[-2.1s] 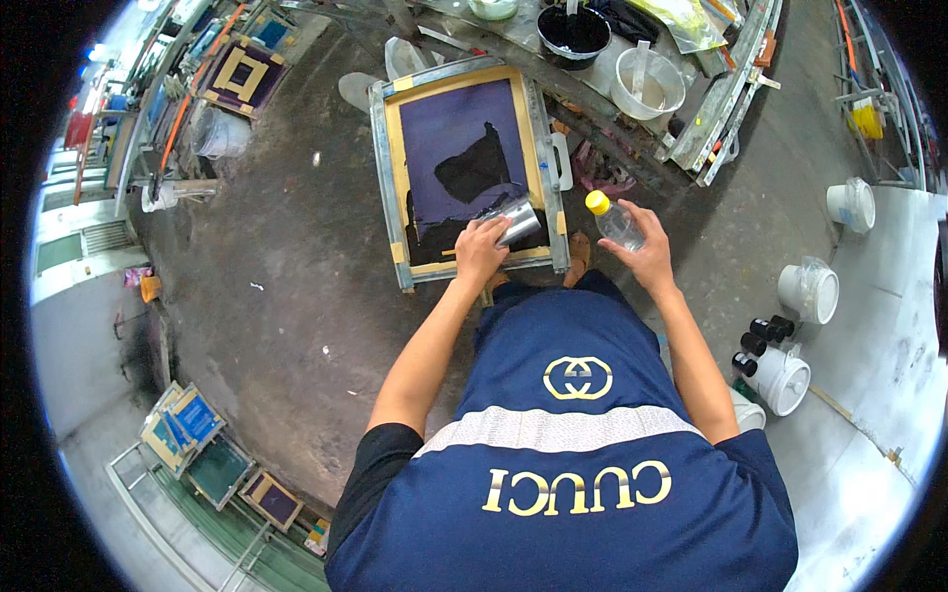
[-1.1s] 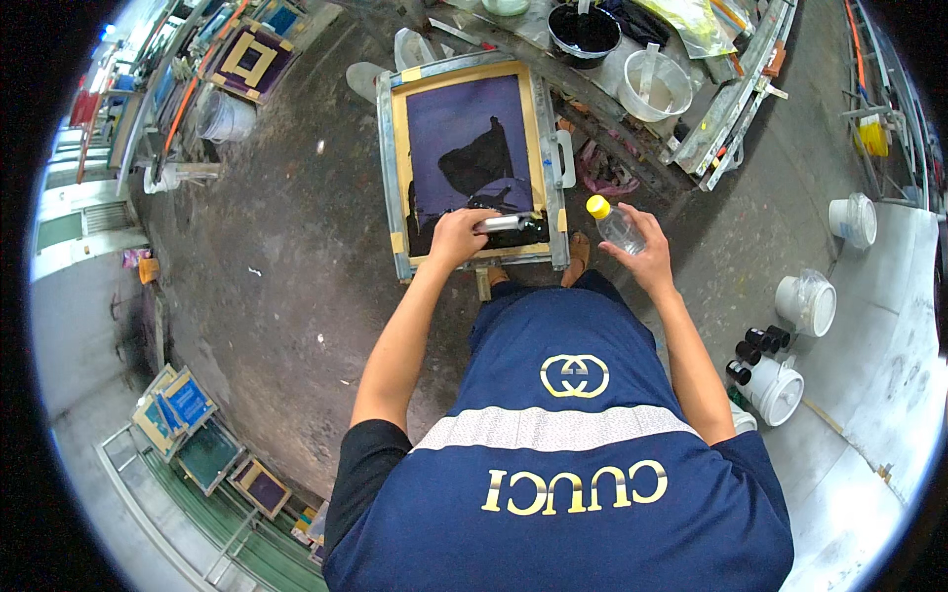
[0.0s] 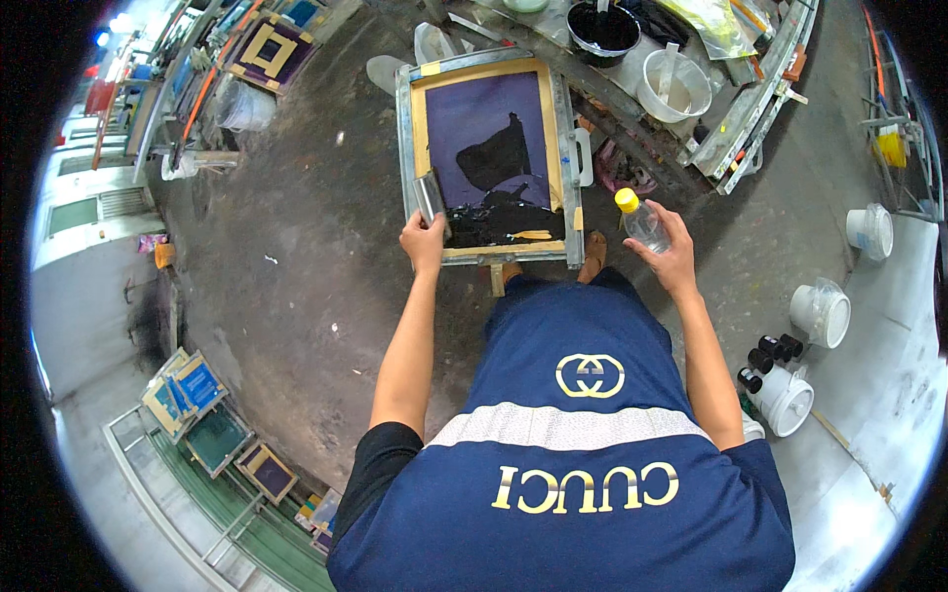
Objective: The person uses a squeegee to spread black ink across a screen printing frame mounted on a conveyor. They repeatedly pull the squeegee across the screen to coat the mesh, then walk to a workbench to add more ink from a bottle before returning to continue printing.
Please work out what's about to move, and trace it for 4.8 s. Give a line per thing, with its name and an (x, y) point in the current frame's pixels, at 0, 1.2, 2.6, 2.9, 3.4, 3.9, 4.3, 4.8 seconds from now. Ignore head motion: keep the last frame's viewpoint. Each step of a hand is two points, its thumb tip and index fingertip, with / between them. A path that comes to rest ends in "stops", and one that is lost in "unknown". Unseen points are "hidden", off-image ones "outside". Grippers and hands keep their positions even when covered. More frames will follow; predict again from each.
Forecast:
metal squeegee: (432, 204) (422, 211) (514, 193) (450, 203) (469, 209) (390, 204) (282, 268) (228, 289)
clear bottle with yellow cap: (643, 223) (549, 214) (725, 34) (726, 45) (721, 40) (721, 40) (721, 40) hidden
screen printing frame with purple mesh: (489, 157) (489, 157) (489, 157) (489, 157) (489, 157) (466, 174) (324, 205) (223, 213)
left hand: (438, 215)/(430, 222) (427, 219)/(423, 222) (521, 206)/(514, 204) (457, 212)/(449, 220) (468, 217)/(462, 215) (386, 217)/(386, 222) (270, 278)/(275, 278) (218, 298)/(230, 297)
right hand: (628, 244)/(648, 203) (538, 224)/(536, 208) (698, 38)/(720, 36) (704, 46)/(731, 35) (655, 172)/(658, 157) (560, 154)/(562, 142) (417, 165)/(422, 151) (245, 160)/(254, 146)

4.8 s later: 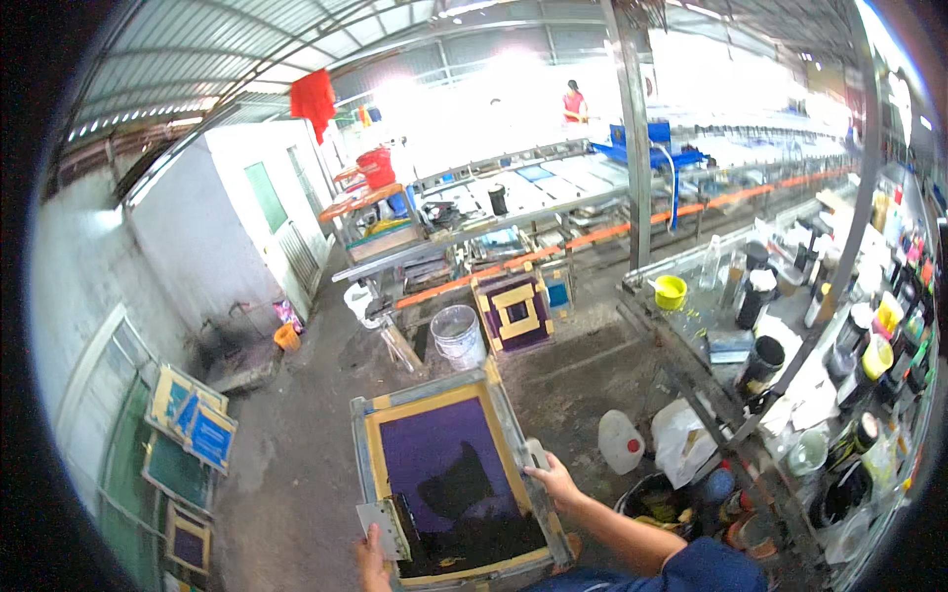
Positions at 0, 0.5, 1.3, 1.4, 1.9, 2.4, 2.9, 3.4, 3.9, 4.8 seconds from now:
metal squeegee: (385, 528) (381, 427) (525, 225) (552, 214) (629, 188) (697, 171) (719, 158) (746, 148) (778, 146) (804, 144)
screen printing frame with purple mesh: (452, 481) (441, 374) (575, 219) (598, 211) (663, 189) (712, 165) (743, 159) (766, 147) (795, 148) (817, 145)
left hand: (371, 527)/(378, 531) (371, 423)/(379, 432) (523, 215)/(526, 223) (548, 205)/(551, 215) (630, 180)/(630, 191) (694, 163)/(696, 173) (718, 152)/(719, 160) (744, 143)/(745, 149) (778, 141)/(777, 147) (804, 140)/(803, 145)
right hand: (523, 470)/(530, 455) (499, 369)/(497, 370) (603, 232)/(610, 236) (623, 228)/(629, 234) (689, 212)/(692, 215) (729, 187)/(732, 191) (760, 174)/(762, 176) (781, 158)/(782, 160) (808, 161)/(810, 163) (830, 154)/(831, 156)

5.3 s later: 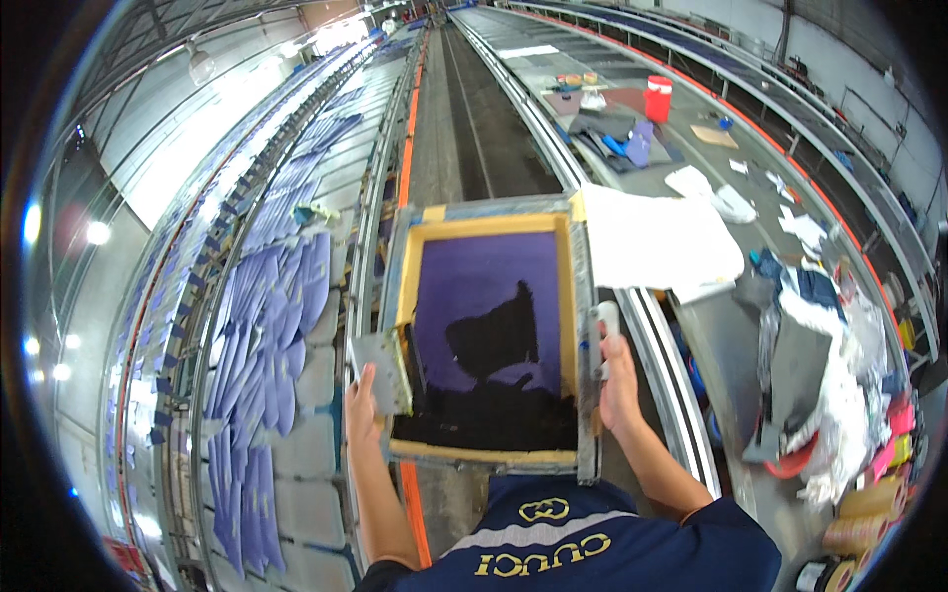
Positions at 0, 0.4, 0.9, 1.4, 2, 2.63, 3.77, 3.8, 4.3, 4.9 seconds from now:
metal squeegee: (384, 373) (367, 254) (408, 147) (392, 129) (404, 84) (483, 49) (519, 62) (518, 62) (527, 72) (524, 67)
screen printing frame with purple mesh: (489, 333) (440, 205) (463, 124) (439, 99) (443, 69) (506, 45) (539, 74) stops
left hand: (367, 366)/(376, 368) (355, 250)/(362, 260) (402, 140)/(405, 150) (387, 124)/(389, 132) (400, 80)/(402, 85) (482, 44)/(484, 50) (518, 60)/(517, 63) (518, 61)/(516, 63) (526, 72)/(525, 72) (523, 67)/(522, 67)
right hand: (611, 340)/(601, 328) (513, 195)/(513, 192) (515, 127)/(521, 125) (468, 87)/(474, 85) (468, 64)/(474, 66) (527, 44)/(535, 44) (551, 75)/(553, 77) stops

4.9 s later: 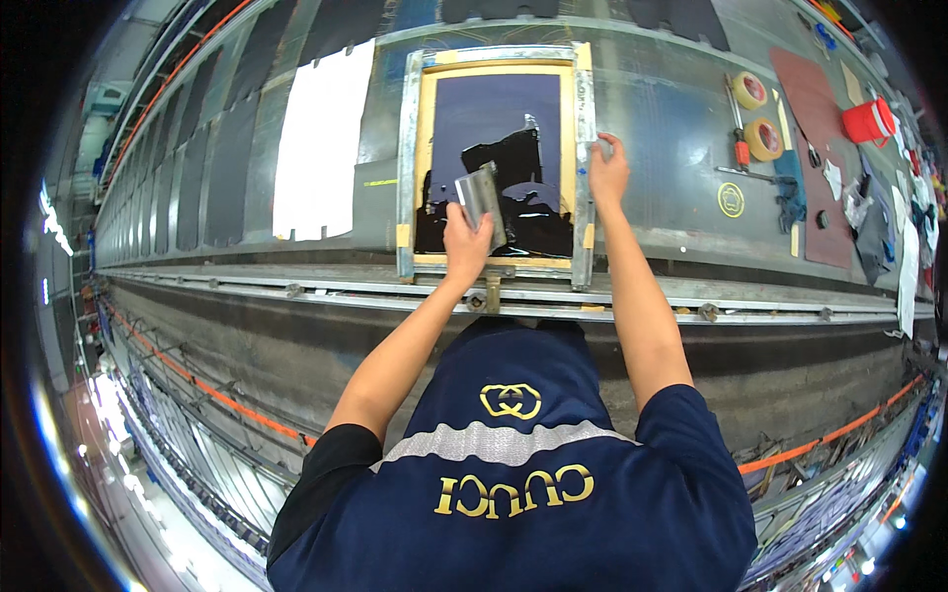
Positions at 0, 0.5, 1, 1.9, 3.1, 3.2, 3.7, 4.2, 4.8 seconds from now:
metal squeegee: (481, 207) (537, 214) (510, 223) (498, 139) (499, 151) (497, 186) (502, 143) (485, 249) (485, 206)
left hand: (488, 215)/(468, 215) (544, 219)/(522, 214) (503, 245)/(505, 225) (477, 149)/(489, 139) (478, 158)/(492, 147) (478, 189)/(495, 181) (482, 147)/(494, 137) (466, 258)/(482, 244) (484, 218)/(476, 221)

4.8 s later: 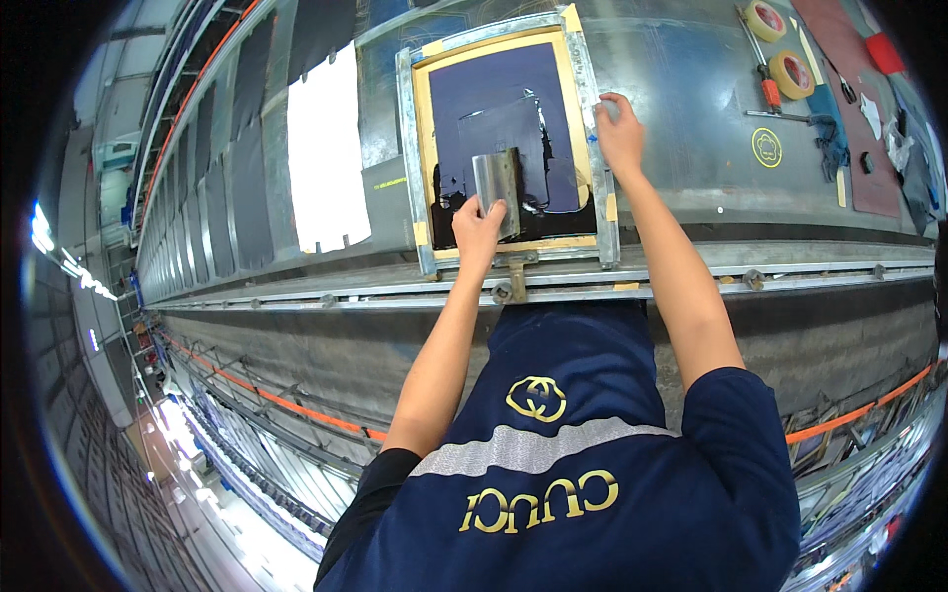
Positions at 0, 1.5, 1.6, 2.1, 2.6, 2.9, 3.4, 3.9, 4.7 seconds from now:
metal squeegee: (498, 189) (532, 209) (530, 226) (465, 203) (493, 193) (499, 210) (505, 224) (505, 128) (498, 231)
left hand: (497, 203)/(491, 207) (509, 223)/(530, 199) (505, 243)/(531, 219) (467, 224)/(459, 230) (495, 210)/(495, 209) (489, 230)/(502, 205) (491, 242)/(508, 221) (485, 136)/(494, 121) (484, 249)/(495, 223)
right hand: (600, 106)/(604, 99) (598, 110)/(602, 101) (600, 109)/(603, 100) (601, 107)/(604, 96) (597, 108)/(600, 98) (595, 109)/(599, 97) (599, 108)/(604, 98) (604, 112)/(609, 102) (594, 83)/(597, 77)

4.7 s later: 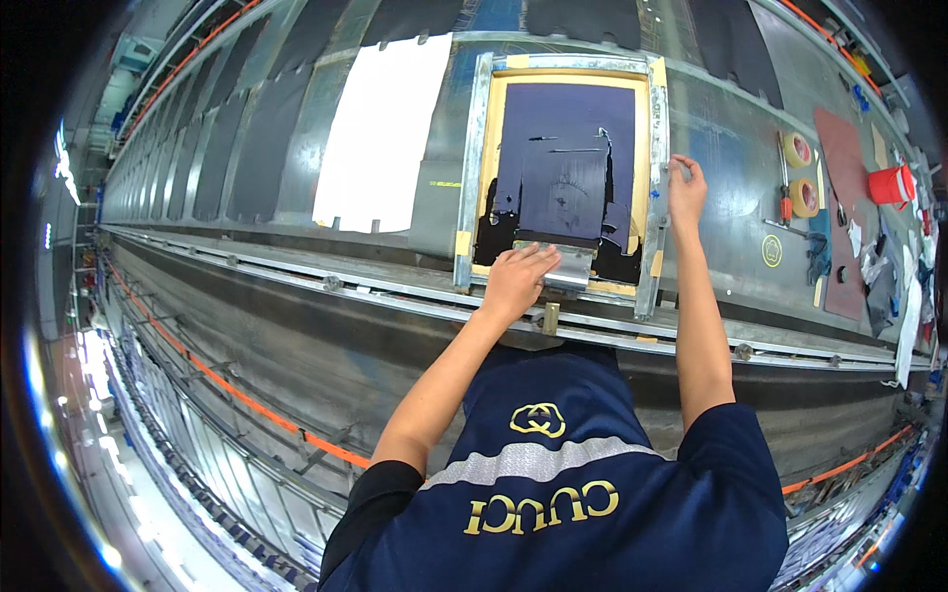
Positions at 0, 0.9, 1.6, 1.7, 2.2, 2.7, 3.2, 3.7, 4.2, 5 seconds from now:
metal squeegee: (557, 263) (363, 232) (349, 231) (346, 232) (346, 230) (345, 233) (347, 231) (346, 230) (340, 231) (357, 207)
screen printing frame with purple mesh: (566, 178) (367, 168) (356, 161) (355, 161) (402, 163) (424, 164) (424, 163) (423, 156) (423, 161) (382, 167)
left hand: (537, 277)/(558, 256) (350, 240)/(361, 224) (335, 245)/(346, 224) (336, 249)/(345, 222) (342, 238)/(346, 233) (335, 233)/(339, 233) (335, 227)/(340, 228) (333, 227)/(338, 227) (328, 228)/(333, 228) (350, 230)/(352, 202)
right hand: (671, 164)/(672, 160) (454, 132)/(463, 122) (452, 138)/(456, 132) (450, 139)/(457, 134) (490, 134)/(499, 148) (508, 132)/(505, 157) (500, 129)/(499, 150) (499, 126)/(499, 148) (504, 128)/(504, 150) (466, 134)/(469, 135)

